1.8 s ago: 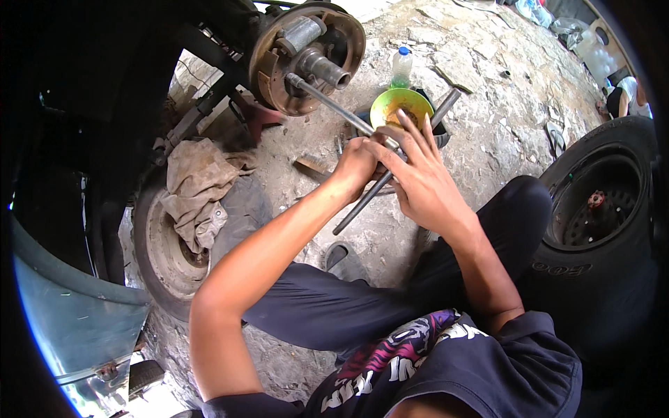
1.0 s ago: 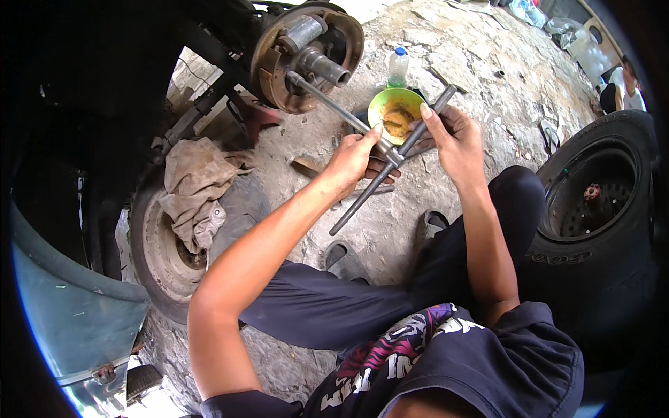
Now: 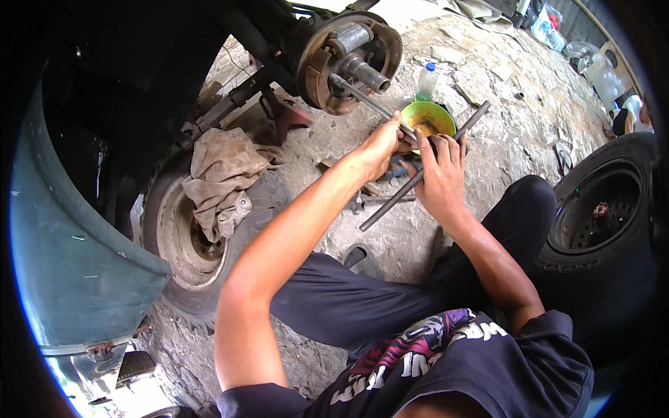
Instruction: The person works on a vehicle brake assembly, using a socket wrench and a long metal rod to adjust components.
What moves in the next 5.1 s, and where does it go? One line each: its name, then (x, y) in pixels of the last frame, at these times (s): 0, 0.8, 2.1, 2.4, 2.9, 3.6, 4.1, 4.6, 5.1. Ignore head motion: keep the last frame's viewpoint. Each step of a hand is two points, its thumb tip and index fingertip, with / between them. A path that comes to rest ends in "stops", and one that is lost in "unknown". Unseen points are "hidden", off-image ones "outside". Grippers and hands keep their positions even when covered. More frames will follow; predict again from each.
metal T-handle socket wrench: (406, 130) (410, 140) (403, 142) (406, 140) (405, 144) (405, 150) (408, 144) (412, 138) (415, 137)
left hand: (396, 109)/(419, 136) (387, 111)/(400, 126) (383, 106)/(390, 116) (398, 117)/(412, 125) (393, 122)/(401, 129) (391, 119)/(401, 129) (381, 116)/(399, 126) (382, 109)/(396, 122) (385, 104)/(394, 117)
right hand: (415, 163)/(424, 134) (445, 150)/(451, 141) (439, 151)/(422, 165) (436, 157)/(426, 161) (437, 156)/(420, 162) (438, 170)/(440, 167) (439, 153)/(425, 162) (438, 167)/(431, 173) (450, 150)/(424, 159)

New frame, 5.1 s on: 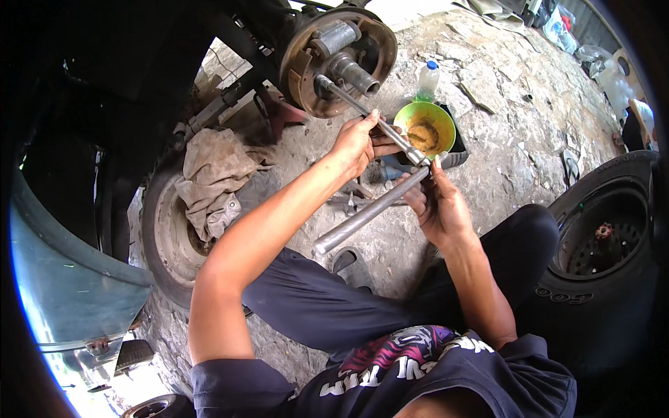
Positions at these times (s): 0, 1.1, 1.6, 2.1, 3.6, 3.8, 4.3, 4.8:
metal T-handle socket wrench: (403, 145) (396, 148) (393, 154) (393, 155) (394, 159) (396, 158) (402, 160) (403, 152)
left hand: (374, 108)/(384, 122) (371, 111)/(378, 123) (369, 110)/(372, 118) (368, 109)/(370, 116) (397, 188)/(411, 169) (403, 197)/(411, 190) (414, 195)/(419, 184) (389, 164)/(403, 159)
right hand: (441, 162)/(411, 170) (412, 167)/(410, 167) (430, 172)/(404, 206) (405, 196)/(401, 179) (418, 171)/(407, 182) (422, 171)/(404, 193) (422, 169)/(428, 163) (422, 169)/(429, 160)

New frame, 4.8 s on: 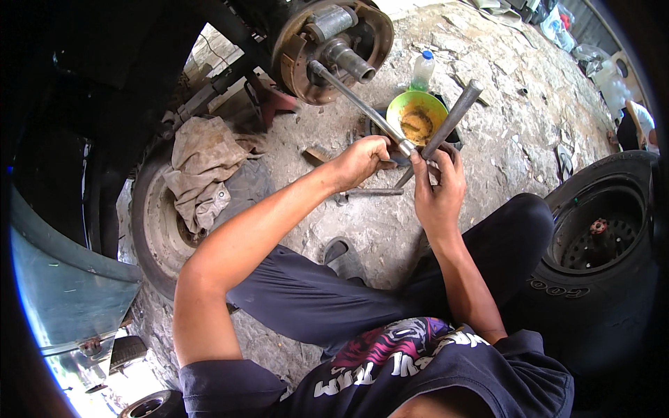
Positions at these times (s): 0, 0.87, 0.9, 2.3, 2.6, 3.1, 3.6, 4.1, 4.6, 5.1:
metal T-handle socket wrench: (398, 140) (400, 143) (400, 143) (404, 130) (400, 136) (398, 146) (425, 165) (441, 121) (425, 108) (432, 95)
left hand: (384, 152)/(397, 147) (373, 109)/(383, 118) (372, 107)/(382, 117) (376, 103)/(384, 115) (376, 176)/(383, 146) (401, 183)/(400, 129) (415, 204)/(430, 152) (400, 105)/(397, 110) (394, 70)/(406, 71) (394, 66)/(411, 57)
right hand: (418, 157)/(425, 149) (429, 153)/(403, 164) (430, 152)/(403, 164) (424, 131)/(417, 143) (425, 138)/(422, 147) (415, 146)/(400, 148) (446, 167)/(428, 164) (447, 142)/(448, 140) (433, 136)/(438, 114) (451, 126)/(450, 102)

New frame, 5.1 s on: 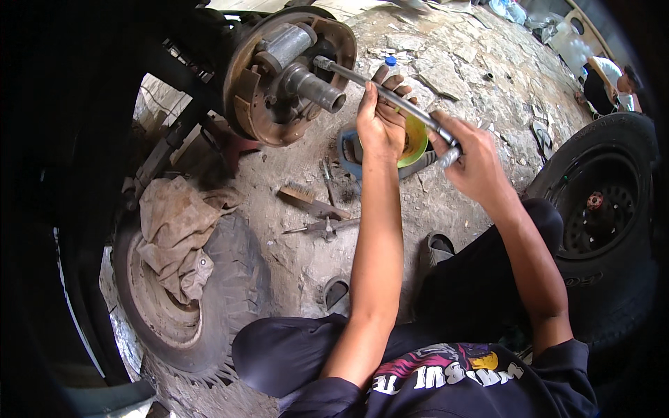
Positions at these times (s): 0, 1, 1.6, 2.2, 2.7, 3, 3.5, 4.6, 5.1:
metal T-handle socket wrench: (415, 112) (411, 120) (409, 120) (415, 116) (416, 114) (409, 120) (409, 125) (418, 116) (405, 120)
left hand: (366, 85)/(383, 71) (372, 84)/(393, 86) (370, 92)/(383, 87) (372, 91)/(385, 81) (376, 88)/(389, 85) (376, 89)/(384, 97) (379, 93)/(389, 103) (388, 91)/(406, 95) (370, 97)/(393, 93)
right hand: (443, 145)/(438, 118) (437, 127)/(424, 137) (426, 147)/(429, 132) (439, 152)/(432, 114) (429, 124)/(424, 122) (433, 124)/(415, 138) (432, 129)/(417, 144) (437, 136)/(435, 134) (425, 150)/(425, 128)

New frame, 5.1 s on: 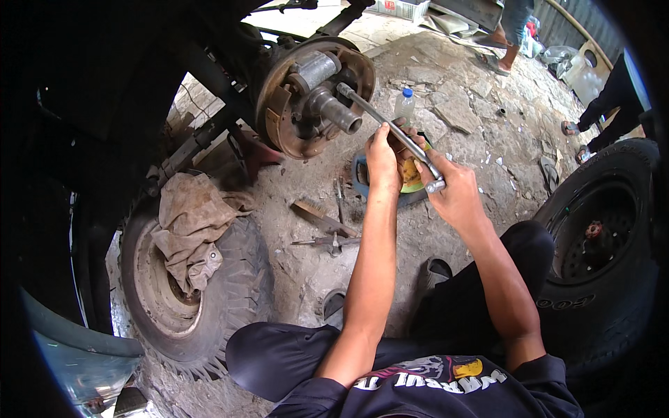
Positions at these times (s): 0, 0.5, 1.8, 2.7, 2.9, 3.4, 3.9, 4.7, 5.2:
left hand: (383, 123)/(404, 122) (394, 118)/(404, 119) (386, 119)/(403, 118) (387, 115)/(403, 112) (387, 117)/(399, 119) (392, 115)/(399, 126) (395, 113)/(406, 125) (390, 121)/(408, 126) (381, 122)/(405, 122)
right hand: (427, 173)/(429, 153) (433, 152)/(431, 153) (433, 175)/(433, 153) (431, 163)/(431, 144) (424, 158)/(421, 160) (431, 153)/(417, 165) (439, 149)/(431, 158) (431, 165)/(430, 162) (429, 175)/(430, 151)

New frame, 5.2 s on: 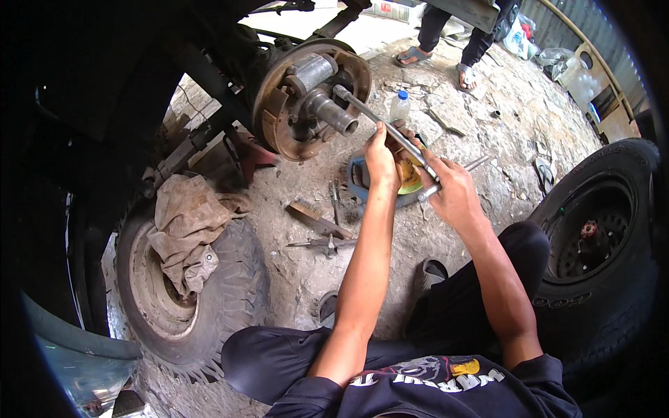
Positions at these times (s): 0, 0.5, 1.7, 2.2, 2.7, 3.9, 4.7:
metal T-handle socket wrench: (411, 148) (408, 150) (410, 145) (440, 119) (415, 144) (408, 151) (412, 149)
left hand: (378, 123)/(401, 123) (386, 115)/(397, 124) (366, 113)/(383, 110) (388, 103)/(408, 104) (349, 100)/(367, 105) (429, 208)/(434, 206) (413, 222)/(405, 242)
right hand: (425, 176)/(427, 152) (424, 157)/(413, 161) (433, 152)/(424, 165) (462, 132)/(454, 131) (452, 173)/(449, 157) (426, 156)/(420, 159) (428, 178)/(436, 153)

